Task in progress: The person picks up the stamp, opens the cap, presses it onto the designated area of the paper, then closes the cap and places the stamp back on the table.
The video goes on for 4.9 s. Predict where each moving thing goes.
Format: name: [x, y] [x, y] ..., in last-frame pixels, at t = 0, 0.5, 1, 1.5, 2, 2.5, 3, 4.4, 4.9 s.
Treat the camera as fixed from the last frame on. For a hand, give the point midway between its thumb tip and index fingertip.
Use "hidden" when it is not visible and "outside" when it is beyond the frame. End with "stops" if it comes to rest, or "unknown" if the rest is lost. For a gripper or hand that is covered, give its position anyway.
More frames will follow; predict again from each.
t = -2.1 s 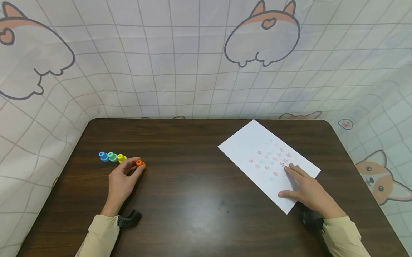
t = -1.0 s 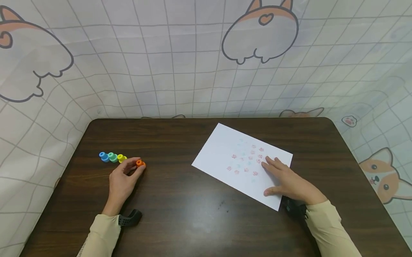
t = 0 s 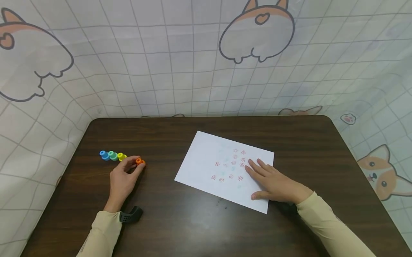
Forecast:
white paper with stamp prints: [227, 168] [220, 174] [211, 174] [210, 169] stops
orange stamp: [140, 161] [142, 162] [143, 165] [146, 165] [150, 162] [158, 156] [172, 150] [209, 165] [210, 168]
orange stamp cap: [143, 163] [145, 164] [147, 167] [150, 167] [154, 164] [163, 158] [177, 153] [216, 168] [217, 170]
left hand: [144, 159] [146, 160] [147, 162] [150, 162] [154, 159] [163, 154] [175, 150] [210, 164] [211, 166]
right hand: [247, 180] [240, 183] [233, 179] [232, 174] [230, 171] [234, 158] [243, 142] [220, 166] [216, 170]

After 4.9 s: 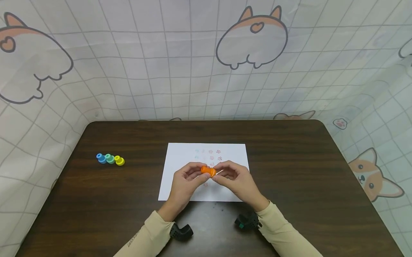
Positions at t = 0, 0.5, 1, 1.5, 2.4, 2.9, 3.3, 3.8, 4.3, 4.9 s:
orange stamp: [207, 171] [207, 171] [207, 171] [207, 171] [205, 169] [209, 171] [211, 175] [219, 183] [221, 187] [222, 189]
orange stamp cap: [214, 173] [214, 172] [214, 172] [214, 173] [219, 168] [235, 155] [237, 155] [237, 158] stops
left hand: [208, 169] [207, 170] [208, 170] [207, 170] [206, 167] [210, 169] [213, 174] [220, 182] [223, 187] [223, 188]
right hand: [212, 173] [212, 173] [213, 172] [213, 173] [218, 168] [233, 156] [236, 155] [236, 156] stops

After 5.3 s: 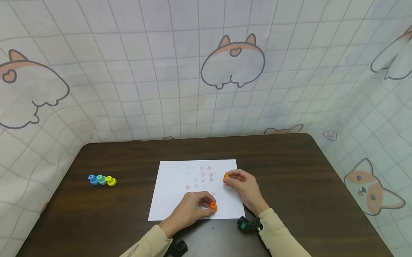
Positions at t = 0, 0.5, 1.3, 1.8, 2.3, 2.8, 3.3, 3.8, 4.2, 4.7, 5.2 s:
orange stamp: [214, 206] [213, 206] [214, 206] [214, 206] [210, 203] [197, 190] [192, 181] [189, 180] [191, 182] [193, 185] [198, 188]
orange stamp cap: [226, 177] [226, 178] [225, 178] [225, 179] [224, 179] [224, 179] [227, 177] [224, 176] [218, 180] [213, 185] [208, 189]
left hand: [214, 205] [214, 204] [214, 204] [215, 204] [212, 200] [199, 187] [194, 179] [191, 178] [192, 180] [195, 183] [198, 185]
right hand: [224, 175] [224, 175] [223, 175] [222, 176] [222, 176] [222, 176] [224, 174] [223, 174] [217, 178] [213, 184] [208, 189]

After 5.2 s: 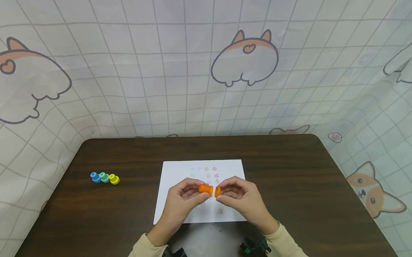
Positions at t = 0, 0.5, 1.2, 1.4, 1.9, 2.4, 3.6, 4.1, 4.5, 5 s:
orange stamp: [206, 189] [207, 191] [208, 191] [207, 191] [207, 190] [208, 191] [196, 183] [172, 185] [152, 187] [120, 191]
orange stamp cap: [218, 191] [216, 194] [215, 193] [216, 193] [216, 193] [216, 193] [203, 184] [178, 186] [159, 188] [127, 191]
left hand: [207, 187] [208, 188] [209, 188] [209, 188] [210, 189] [209, 188] [197, 181] [174, 183] [155, 184] [124, 188]
right hand: [217, 190] [215, 192] [215, 192] [215, 192] [215, 192] [215, 192] [231, 177] [229, 176] [226, 178] [224, 188]

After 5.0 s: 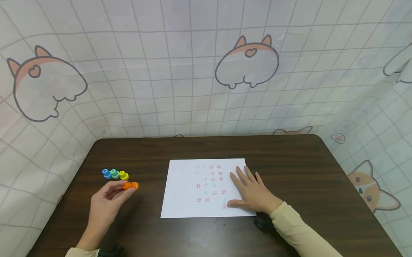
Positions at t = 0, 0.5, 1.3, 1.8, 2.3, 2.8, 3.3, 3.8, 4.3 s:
orange stamp: [130, 186] [107, 194] [101, 198] [97, 196] [93, 194] [96, 190] [99, 190] hidden hidden
orange stamp cap: [136, 186] [114, 194] [106, 199] [102, 198] [98, 196] [100, 192] [101, 192] hidden hidden
left hand: [133, 184] [113, 190] [108, 195] [102, 194] [100, 192] [102, 188] [101, 181] [114, 173] [123, 172]

